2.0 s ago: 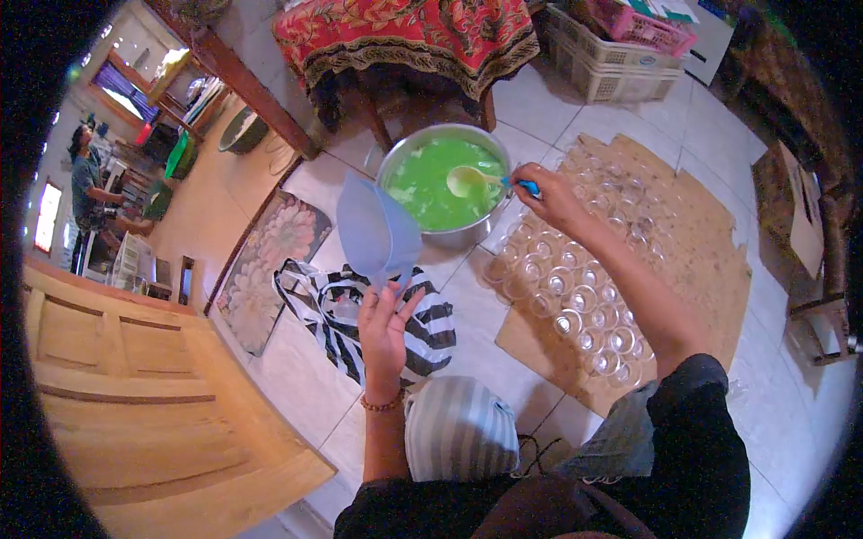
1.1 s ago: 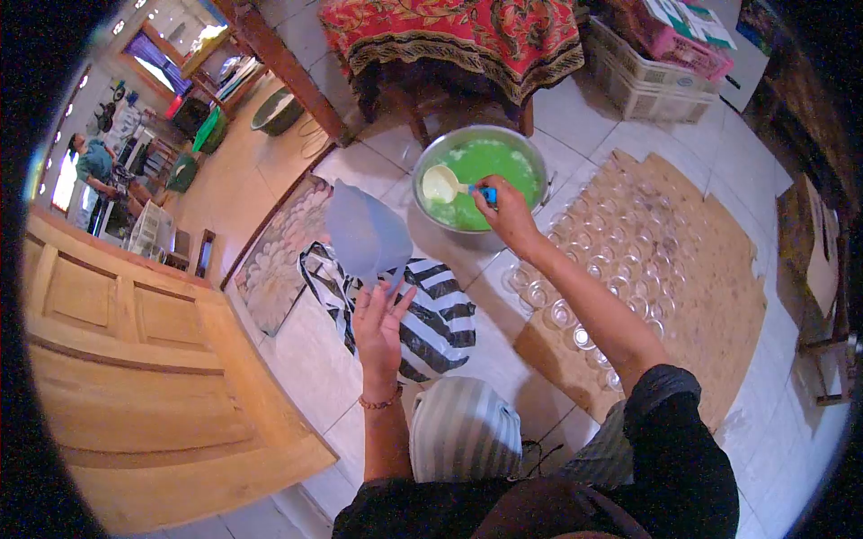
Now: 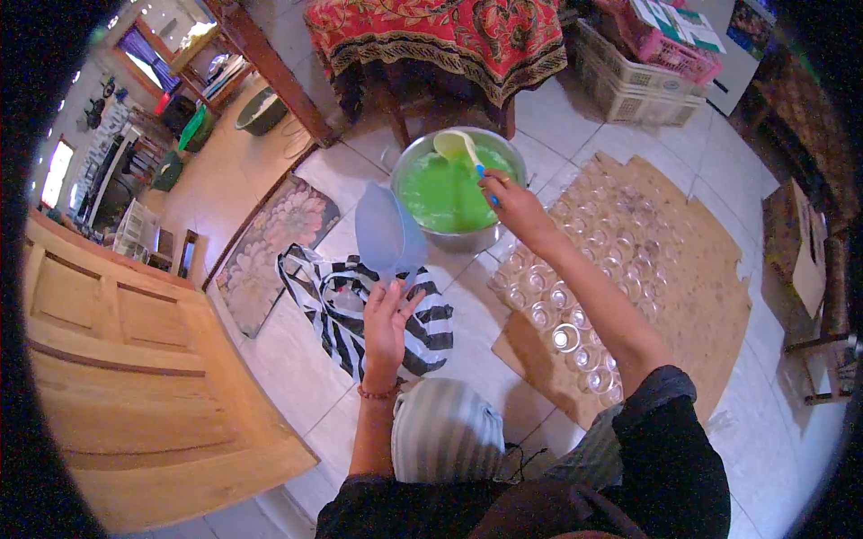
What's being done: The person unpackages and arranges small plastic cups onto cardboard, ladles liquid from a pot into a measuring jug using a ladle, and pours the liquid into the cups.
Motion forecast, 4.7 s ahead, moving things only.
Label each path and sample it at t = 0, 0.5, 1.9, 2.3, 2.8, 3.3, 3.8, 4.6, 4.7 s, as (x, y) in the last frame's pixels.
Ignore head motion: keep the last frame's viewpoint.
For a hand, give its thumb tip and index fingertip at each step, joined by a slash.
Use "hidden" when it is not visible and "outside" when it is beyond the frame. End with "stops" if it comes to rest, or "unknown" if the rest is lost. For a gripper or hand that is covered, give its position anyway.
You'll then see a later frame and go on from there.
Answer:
translucent blue measuring jug: (388, 234) (390, 204) (410, 175) (402, 180) (397, 178) (417, 176) (408, 177) stops
cream ladle with blue handle: (475, 160) (503, 183) (504, 154) (518, 190) (522, 144) (466, 124) (501, 157) (531, 152) (523, 134)
left hand: (391, 287)/(398, 280) (401, 260)/(401, 252) (417, 209)/(420, 212) (411, 214)/(415, 217) (412, 212)/(410, 217) (429, 209)/(426, 210) (419, 214)/(423, 218) stops
right hand: (488, 197)/(485, 185) (530, 171)/(532, 172) (516, 189)/(512, 176) (526, 183)/(530, 174) (561, 103)/(562, 109) (476, 104)/(483, 96) (514, 188)/(510, 176) (569, 115)/(570, 121) (563, 93)/(564, 98)

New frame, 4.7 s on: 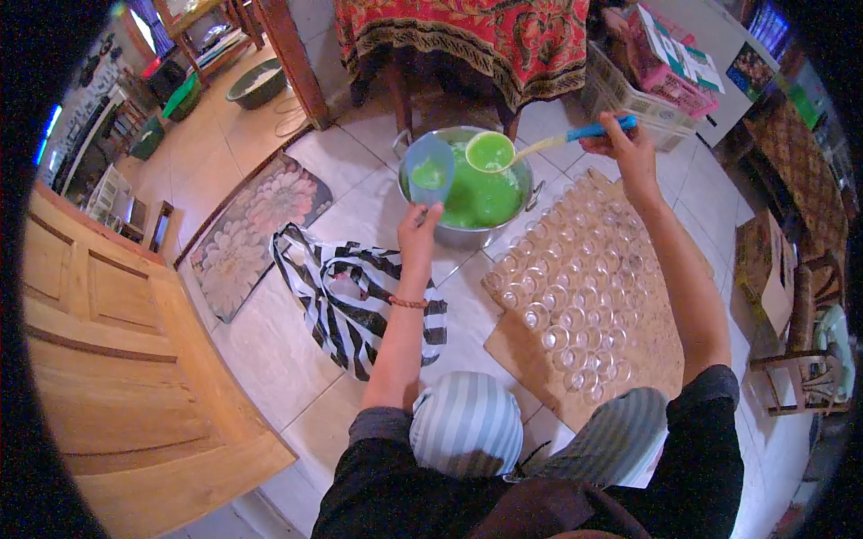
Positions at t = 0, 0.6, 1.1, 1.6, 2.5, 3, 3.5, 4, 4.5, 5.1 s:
translucent blue measuring jug: (429, 170) (439, 170) (431, 171) (455, 166) (596, 222) (597, 268) (571, 283) (551, 279) stops
cream ladle with blue handle: (547, 143) (490, 140) (502, 173) (484, 199) (475, 194) stops
left hand: (440, 207)/(436, 214) (445, 209)/(442, 214) (442, 211)/(441, 217) (462, 217)/(458, 216) (582, 281)/(581, 272) (464, 407)/(464, 395) (457, 413)/(461, 394) stops
right hand: (605, 114)/(600, 119) (515, 176)/(515, 159) (530, 216)/(522, 207) (485, 211)/(480, 213) (599, 257)/(584, 264) (635, 289)/(628, 302) (612, 292)/(608, 305) (589, 282)/(587, 296) (581, 280)/(585, 295) (588, 280)/(589, 294)

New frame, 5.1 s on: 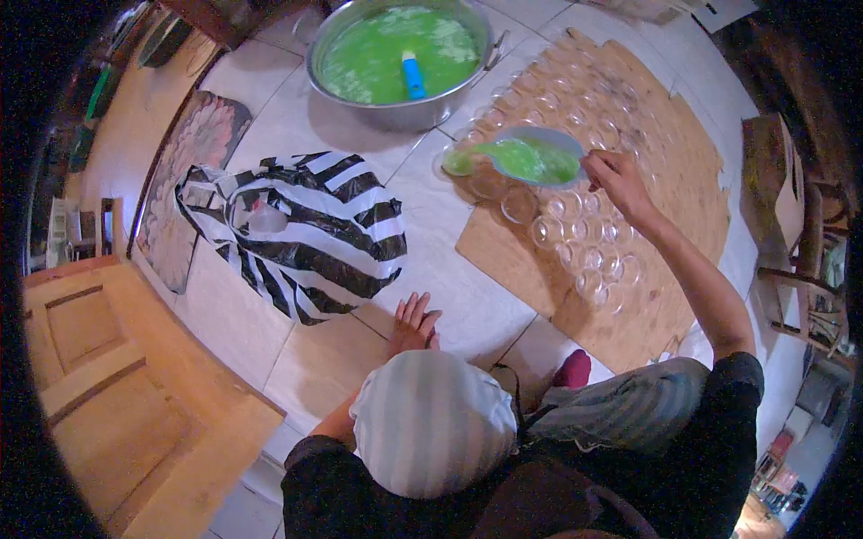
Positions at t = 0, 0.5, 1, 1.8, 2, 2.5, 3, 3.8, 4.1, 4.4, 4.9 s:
translucent blue measuring jug: (535, 156) (548, 156) (550, 154) (546, 154) (545, 154) (544, 153) (542, 152) (595, 162) (596, 167) (594, 167) (587, 166)
right hand: (587, 158)/(589, 177) (597, 161)/(595, 174) (597, 158)/(594, 171) (592, 157)/(589, 167) (592, 156)/(590, 168) (591, 157)/(588, 167) (591, 155)/(588, 168) (647, 172)/(644, 191) (645, 177)/(645, 195) (639, 175)/(638, 192) (631, 172)/(625, 180)

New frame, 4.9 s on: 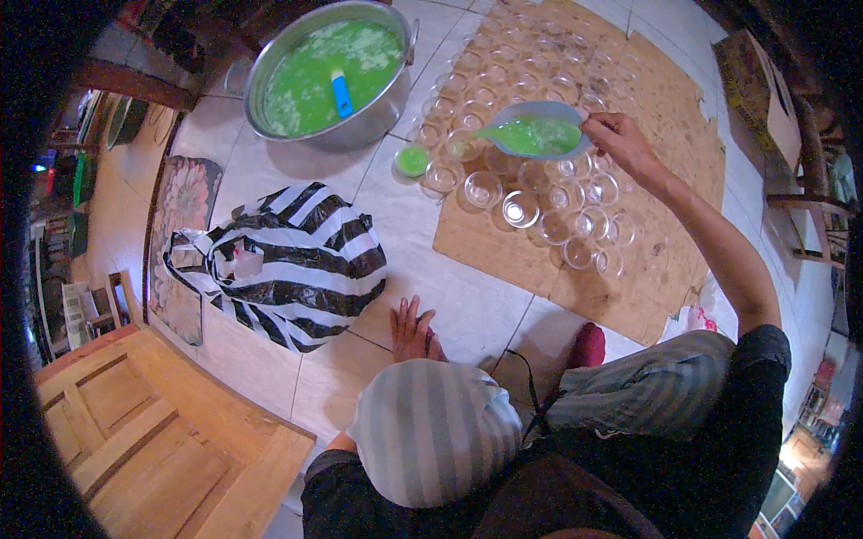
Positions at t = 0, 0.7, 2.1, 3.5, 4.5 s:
translucent blue measuring jug: (537, 131) (544, 128) (548, 124) (506, 103) (499, 102)
right hand: (585, 123)/(584, 135) (592, 122)/(592, 130) (591, 117)/(593, 124) (554, 94)/(556, 108) (536, 89)/(543, 92)

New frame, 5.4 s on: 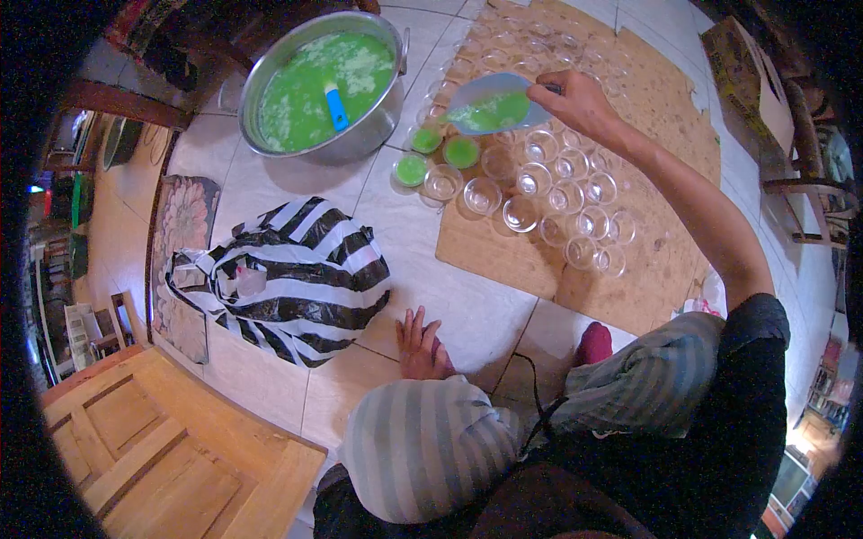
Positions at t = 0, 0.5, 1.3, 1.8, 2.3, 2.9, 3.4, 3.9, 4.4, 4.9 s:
translucent blue measuring jug: (495, 105) (493, 103) (490, 104) (489, 105) (489, 108) (496, 115) (502, 154) (509, 150) stops
right hand: (531, 92)/(539, 92) (528, 91)/(535, 89) (525, 90)/(531, 90) (522, 93)/(530, 91) (523, 93)/(532, 94) (548, 102)/(556, 120) (547, 138)/(552, 139) (552, 138)/(559, 136) stops

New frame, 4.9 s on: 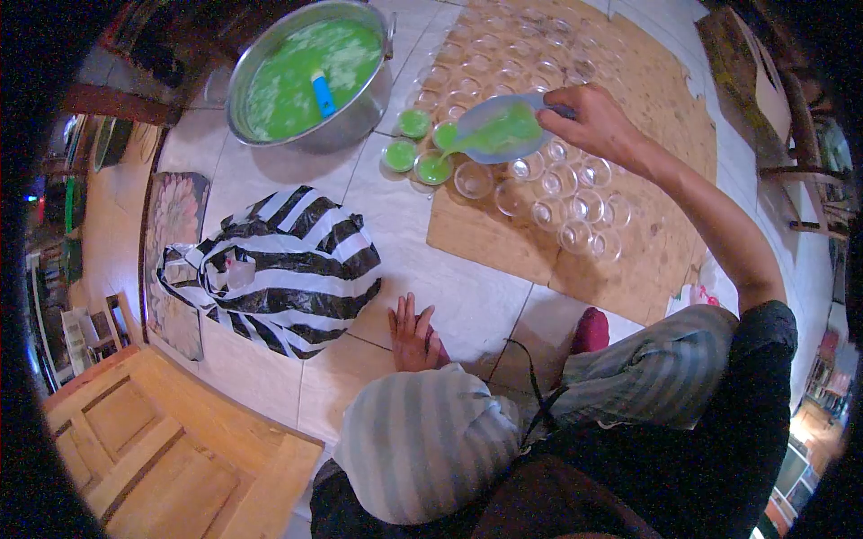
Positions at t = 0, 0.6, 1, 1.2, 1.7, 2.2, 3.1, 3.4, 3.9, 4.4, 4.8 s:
translucent blue measuring jug: (500, 129) (503, 129) (501, 130) (501, 131) (499, 132) (502, 128) (519, 78) (518, 78) (515, 75) (507, 69) (494, 65)
right hand: (545, 115)/(552, 112) (546, 117)/(553, 115) (544, 117)/(550, 112) (544, 117)/(551, 113) (542, 119)/(551, 116) (549, 107)/(558, 119) (550, 65)/(556, 65) (548, 66)/(555, 64) (541, 64)/(546, 56) (524, 74)/(535, 67) (514, 95)/(524, 90)

